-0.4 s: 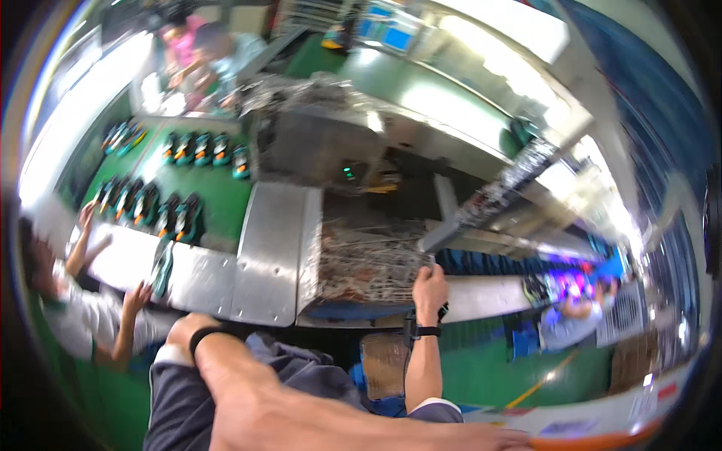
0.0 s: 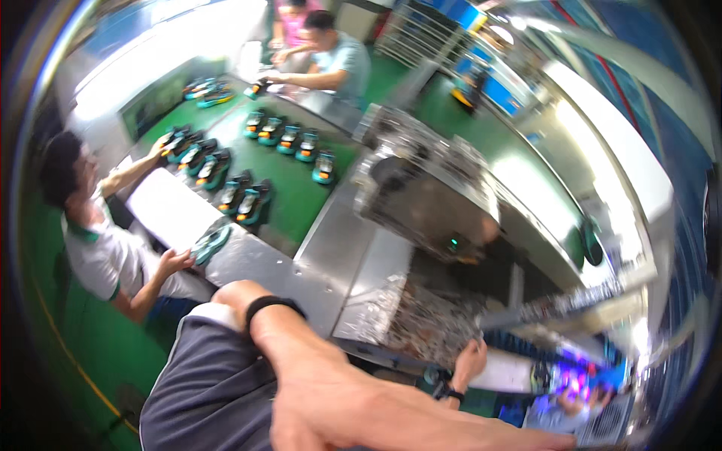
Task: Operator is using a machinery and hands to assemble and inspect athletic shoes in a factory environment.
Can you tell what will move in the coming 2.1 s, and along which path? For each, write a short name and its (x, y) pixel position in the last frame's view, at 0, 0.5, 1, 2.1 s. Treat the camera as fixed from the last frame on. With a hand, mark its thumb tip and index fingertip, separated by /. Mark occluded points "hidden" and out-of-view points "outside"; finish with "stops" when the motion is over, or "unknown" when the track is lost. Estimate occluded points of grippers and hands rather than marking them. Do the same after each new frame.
left hand: outside (156, 238)/(456, 168) (212, 175)/(398, 96) (239, 95)/(348, 57)
right hand: (477, 342)/(480, 340) (481, 345)/(486, 345) (509, 342)/(508, 349) (492, 105)/(499, 105)

